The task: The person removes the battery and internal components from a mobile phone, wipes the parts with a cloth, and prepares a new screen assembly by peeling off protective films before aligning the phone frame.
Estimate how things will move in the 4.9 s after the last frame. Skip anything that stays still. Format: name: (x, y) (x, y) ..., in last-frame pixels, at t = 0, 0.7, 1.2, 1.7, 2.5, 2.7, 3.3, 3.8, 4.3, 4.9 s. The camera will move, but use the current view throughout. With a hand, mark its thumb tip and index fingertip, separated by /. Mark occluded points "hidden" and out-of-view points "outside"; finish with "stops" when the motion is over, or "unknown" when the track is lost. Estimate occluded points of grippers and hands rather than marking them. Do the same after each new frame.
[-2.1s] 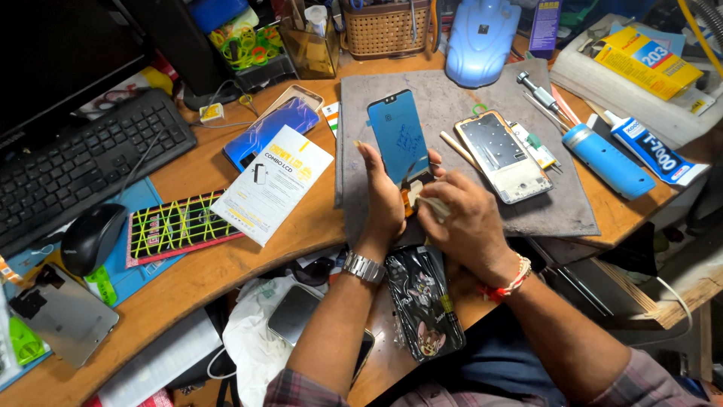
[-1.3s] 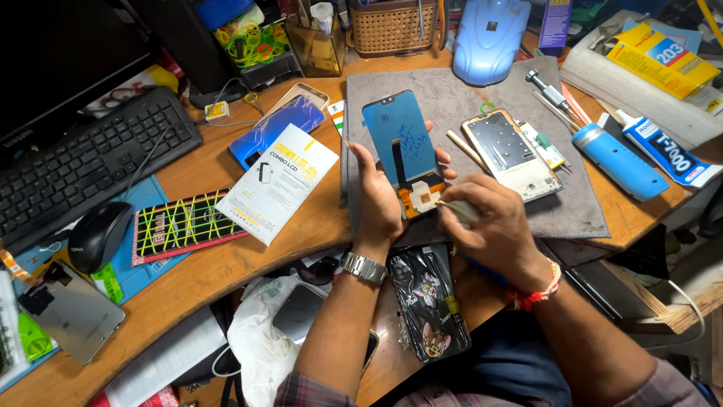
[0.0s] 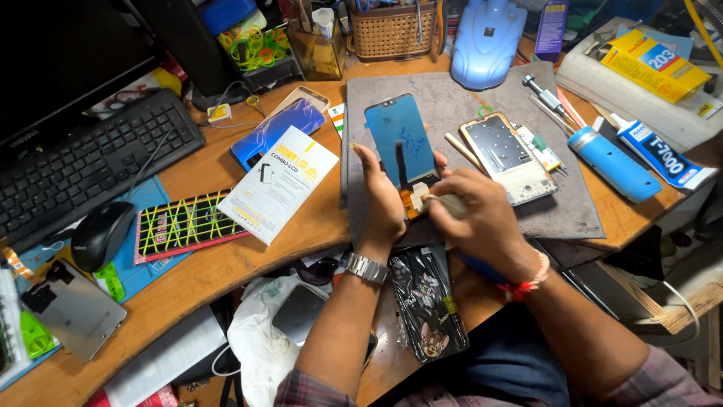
blue-backed phone screen assembly: (404, 151) (405, 151) (406, 150) (404, 156) (408, 155) (412, 158) (406, 167) stops
cream wiping cloth: (446, 205) (446, 209) (433, 205) (588, 169) (618, 140) stops
left hand: (352, 148)/(426, 132) (342, 143)/(431, 126) (347, 144)/(430, 130) (338, 148)/(422, 128) (350, 152)/(430, 129) (353, 152)/(433, 130) (339, 153)/(418, 126) (330, 152)/(410, 122) (329, 151)/(406, 120) (337, 155)/(413, 127)
right hand: (433, 204)/(435, 195) (429, 209)/(434, 196) (423, 205)/(428, 201) (587, 140)/(586, 142) (421, 226)/(420, 186) (431, 216)/(432, 195) (427, 226)/(452, 180) (436, 226)/(457, 183) (444, 215)/(463, 169) (436, 212)/(435, 179)

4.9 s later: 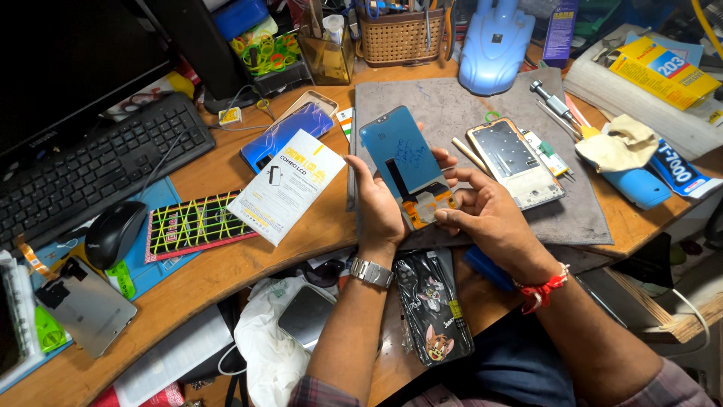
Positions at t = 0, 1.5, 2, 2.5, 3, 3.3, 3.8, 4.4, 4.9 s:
blue-backed phone screen assembly: (409, 167) (464, 103) (465, 105) (454, 115) (447, 121) (454, 126) (452, 130) (454, 136) (455, 137)
left hand: (342, 158)/(416, 130) (447, 161)/(456, 167) (439, 158)/(453, 169) (438, 156)/(446, 164) (429, 153)/(442, 166) (437, 157)/(448, 175) (436, 156)/(450, 173) (441, 159)/(450, 178) (439, 159)/(450, 181)
right hand: (439, 214)/(438, 181) (462, 163)/(466, 144) (464, 165)/(468, 146) (457, 169)/(460, 156) (453, 172)/(453, 161) (462, 162)/(459, 170) (464, 164)/(460, 170) (471, 162)/(468, 171) (473, 163)/(465, 168)

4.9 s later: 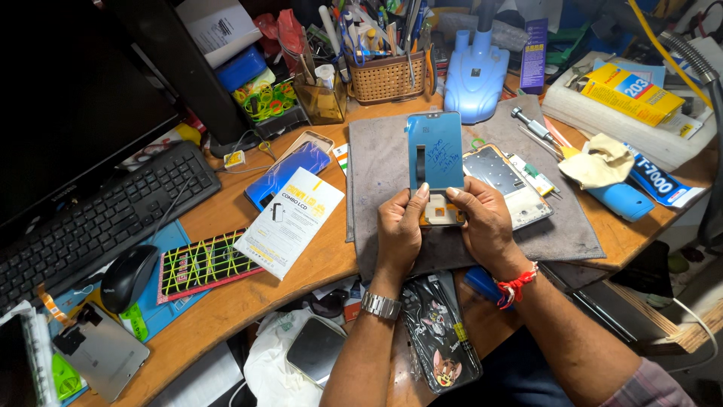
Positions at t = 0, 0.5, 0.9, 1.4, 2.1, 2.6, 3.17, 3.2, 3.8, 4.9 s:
blue-backed phone screen assembly: (436, 167) (436, 166) (436, 167) (438, 170) (438, 171) (462, 150) stops
left hand: (422, 189)/(434, 208) (421, 190)/(436, 204) (422, 189)/(437, 203) (397, 188)/(426, 203) (401, 188)/(426, 201) (437, 199)/(437, 202) (424, 190)/(434, 201) (423, 190)/(434, 201) (418, 188)/(430, 208) (430, 194)/(432, 209)
right hand: (455, 190)/(449, 195) (455, 189)/(449, 195) (455, 190)/(447, 194) (463, 188)/(451, 190) (464, 186)/(453, 188) (466, 179)/(462, 186) (463, 183)/(455, 184) (463, 183)/(454, 184) (461, 185)/(454, 186) (468, 180)/(459, 194)

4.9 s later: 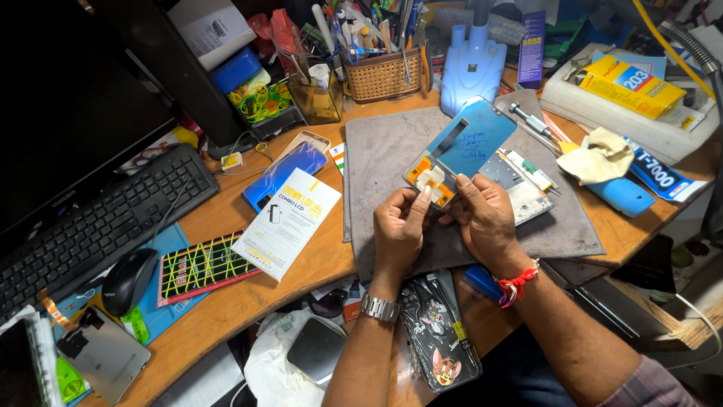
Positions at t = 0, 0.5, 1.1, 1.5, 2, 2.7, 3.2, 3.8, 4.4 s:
blue-backed phone screen assembly: (460, 153) (459, 152) (458, 151) (458, 152) (457, 155) (452, 164) (446, 161) (448, 162) (434, 183)
left hand: (426, 193)/(428, 207) (423, 192)/(427, 207) (419, 191)/(426, 209) (418, 190)/(426, 209) (412, 187)/(422, 210) (396, 185)/(423, 208) (402, 191)/(426, 205) stops
right hand: (465, 178)/(456, 192) (461, 180)/(456, 194) (460, 181)/(457, 196) (459, 180)/(456, 193) (459, 182)/(455, 196) (463, 184)/(447, 186) (463, 184)/(440, 185) (464, 186)/(445, 184) (462, 194)/(434, 189)

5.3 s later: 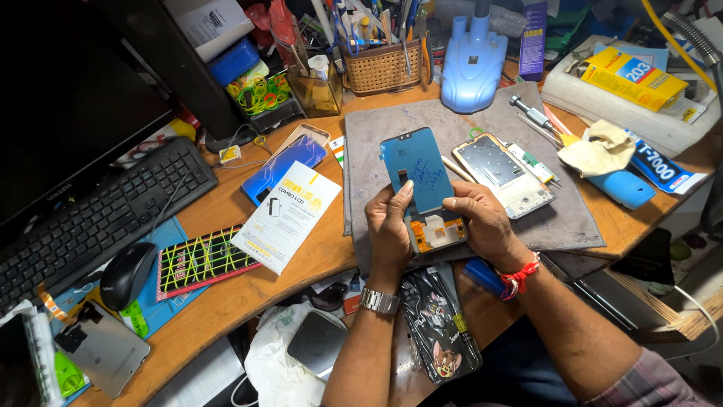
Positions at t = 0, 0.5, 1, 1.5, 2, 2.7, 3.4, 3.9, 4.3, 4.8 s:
blue-backed phone screen assembly: (421, 189) (420, 186) (398, 155) (386, 162) stops
phone frame with circuit board: (503, 175) (503, 175) (503, 175) (503, 179) (499, 169) (436, 192) (444, 199) (447, 205) stops
left hand: (407, 188)/(421, 182) (402, 186)/(421, 186) (385, 186)/(359, 166) (390, 189)/(379, 164) (417, 188)/(417, 173) (413, 182)/(422, 177) (419, 185)/(428, 178) (425, 191)/(434, 181) stops
right hand: (452, 201)/(428, 198) (449, 192)/(432, 183) (409, 157)/(402, 155) (480, 182)/(515, 143) (483, 192)/(520, 133) (456, 201)/(460, 160) (470, 198)/(461, 165) (478, 194)/(465, 174) stops

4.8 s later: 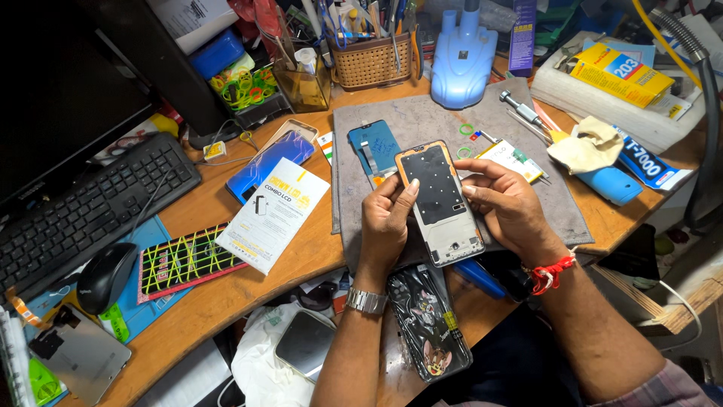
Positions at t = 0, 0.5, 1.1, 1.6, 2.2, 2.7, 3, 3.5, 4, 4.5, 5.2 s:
phone frame with circuit board: (439, 202) (439, 204) (437, 187) (397, 203) (410, 201) (418, 198) (417, 199) (419, 191) stops
thin wooden stick: hidden hidden hidden (434, 163) (428, 163) (432, 163) (437, 166) (447, 171) stops
left hand: (415, 186)/(426, 176) (414, 185)/(425, 179) (411, 183)/(401, 157) (353, 179)/(405, 157) (364, 174)/(407, 170) (374, 176)/(416, 182) (375, 176)/(416, 182) (408, 183)/(413, 172) (404, 180)/(414, 167) (408, 185)/(415, 168) (395, 189)/(411, 166)
right hand: (470, 191)/(455, 166) (469, 192)/(454, 165) (460, 186)/(462, 146) (439, 167)/(440, 140) (438, 188)/(426, 163) (433, 198)/(426, 168) (436, 195)/(429, 169) (438, 189)/(433, 164) stops

